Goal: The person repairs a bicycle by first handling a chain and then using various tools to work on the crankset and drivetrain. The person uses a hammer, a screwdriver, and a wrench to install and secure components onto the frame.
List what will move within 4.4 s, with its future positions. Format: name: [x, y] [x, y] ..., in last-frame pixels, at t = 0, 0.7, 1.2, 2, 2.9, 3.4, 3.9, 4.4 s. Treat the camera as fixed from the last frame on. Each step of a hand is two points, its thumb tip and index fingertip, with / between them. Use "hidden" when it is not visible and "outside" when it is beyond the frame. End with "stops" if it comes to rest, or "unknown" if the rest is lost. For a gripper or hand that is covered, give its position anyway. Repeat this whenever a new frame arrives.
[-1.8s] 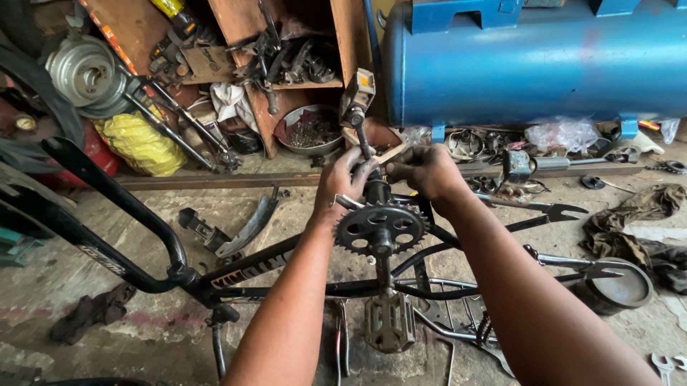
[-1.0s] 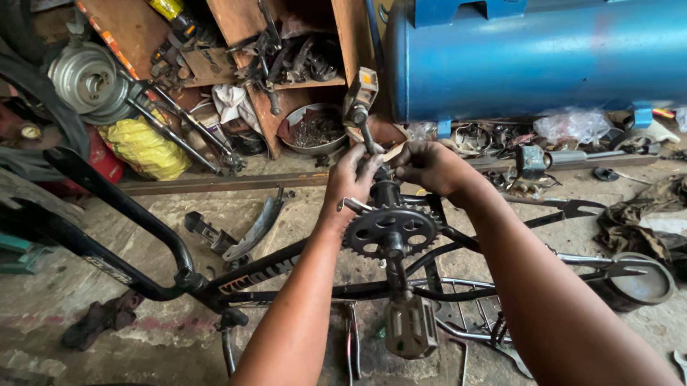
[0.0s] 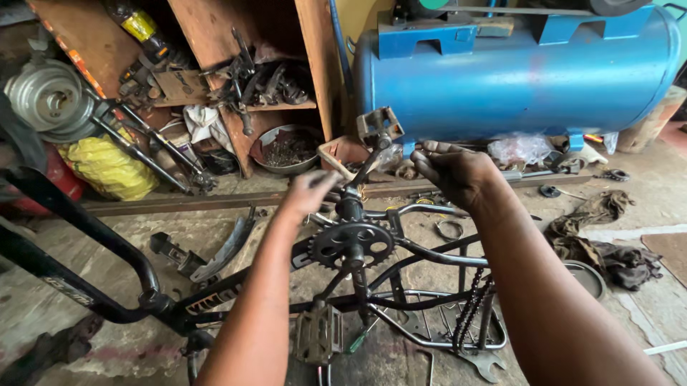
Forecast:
bicycle crankset with chainring and pedals: [352, 246] [357, 232] [359, 233] stops
left hand: [335, 176]/[331, 178] [346, 269]/[338, 263] [316, 257]/[312, 254] [315, 258]/[309, 260] [318, 262]/[300, 255] [319, 263]/[301, 254] stops
right hand: [439, 151]/[425, 146] [389, 167]/[396, 160] [366, 186]/[365, 179] [370, 179]/[366, 170] [353, 187]/[351, 175] [352, 184]/[356, 179] [360, 165]/[360, 165] [359, 166]/[359, 162]

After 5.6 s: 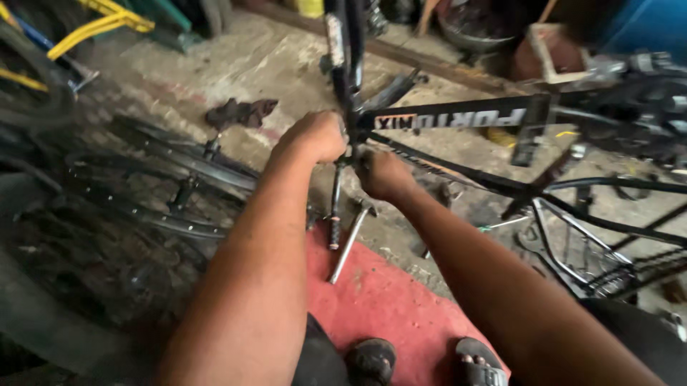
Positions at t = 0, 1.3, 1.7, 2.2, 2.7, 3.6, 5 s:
bicycle crankset with chainring and pedals: [642, 116] [642, 116] [642, 116] [612, 119] [562, 129] [560, 152] [563, 139]
steel claw hammer: [352, 241] [380, 205] [521, 129] outside outside outside outside
left hand: [339, 141]/[335, 138] [364, 124]/[355, 119] outside/[418, 17] [588, 132]/[577, 117] [650, 0]/[632, 6] [611, 41]/[600, 51] [590, 37]/[574, 56]
right hand: [358, 170]/[364, 165] [368, 188]/[371, 179] [482, 89]/[482, 88] outside outside outside outside

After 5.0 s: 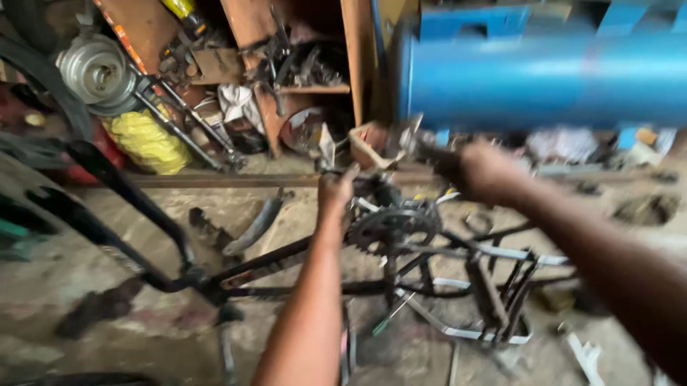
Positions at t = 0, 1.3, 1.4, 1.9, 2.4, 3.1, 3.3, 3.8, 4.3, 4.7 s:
steel claw hammer: [445, 161] [456, 180] [460, 167] [494, 196] [506, 211] [621, 176] outside outside outside outside
left hand: [356, 165]/[355, 178] [364, 169]/[353, 185] [355, 167]/[362, 177] [361, 158]/[360, 172] [340, 173]/[341, 186] [485, 285]/[467, 272] [590, 313]/[568, 293] [637, 337]/[637, 275] [652, 359]/[647, 270] [662, 362]/[648, 269]
right hand: [444, 178]/[458, 177] [464, 197]/[444, 166] [442, 179]/[420, 133] [467, 184]/[481, 137] [478, 185]/[479, 171] [560, 177]/[575, 143] [645, 191]/[664, 190] [650, 384]/[649, 377] outside/[635, 384] outside

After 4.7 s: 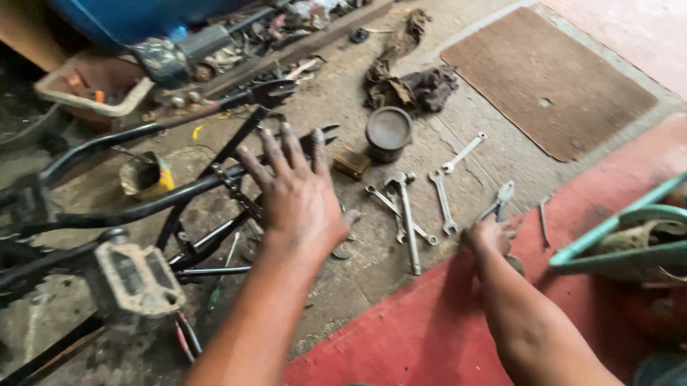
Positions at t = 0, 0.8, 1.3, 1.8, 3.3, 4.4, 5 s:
bicycle crankset with chainring and pedals: [16, 268] [16, 268] outside [49, 220] outside [47, 225] [42, 222]
blue-handled pliers: [496, 206] [488, 17] [304, 40] outside outside outside outside
left hand: [357, 216]/[312, 127] [204, 345]/[192, 291] outside [131, 364]/[149, 344] outside [29, 276]/[19, 271] [40, 275]/[13, 274]
right hand: [470, 228]/[490, 218] [441, 71]/[463, 50] outside outside outside [6, 242]/outside [29, 212]/outside

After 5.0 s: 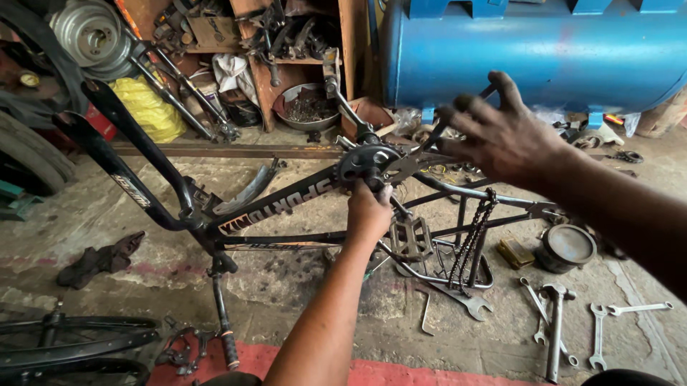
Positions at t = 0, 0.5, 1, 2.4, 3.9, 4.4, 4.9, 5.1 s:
blue-handled pliers: [429, 150] [430, 154] [434, 157] [436, 154] [430, 160] [427, 159] [428, 162] [442, 158]
right hand: [484, 154]/[434, 146] [466, 147]/[437, 127] [462, 158]/[453, 136] [473, 139]/[448, 117] [488, 162]/[446, 130] [470, 155]/[435, 117] [483, 162]/[452, 132] [508, 144]/[483, 128]

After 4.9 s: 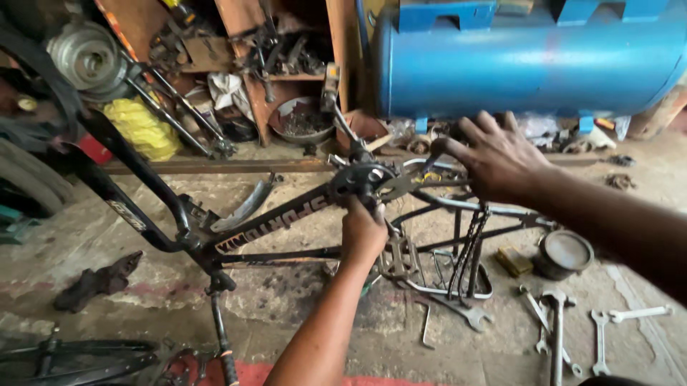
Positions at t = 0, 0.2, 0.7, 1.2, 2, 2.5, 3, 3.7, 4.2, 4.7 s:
blue-handled pliers: [421, 176] [435, 171] [507, 81] [501, 71] [424, 116] [391, 104] [381, 109] [387, 118] stops
left hand: [382, 206]/[362, 200] [388, 206]/[371, 206] [348, 219]/[344, 202] [343, 128]/[330, 130] [324, 160]/[310, 161] [328, 190]/[321, 193] [323, 187]/[312, 190] [317, 181]/[314, 185] [327, 185]/[317, 180] [330, 203]/[322, 154]
right hand: [476, 174]/[444, 145] [500, 156]/[474, 141] [499, 155]/[486, 125] [456, 131]/[479, 95] [441, 141]/[441, 125] [449, 113]/[398, 100] [423, 93]/[380, 96] [423, 108]/[393, 107] [419, 97]/[392, 84] [423, 96]/[398, 89]

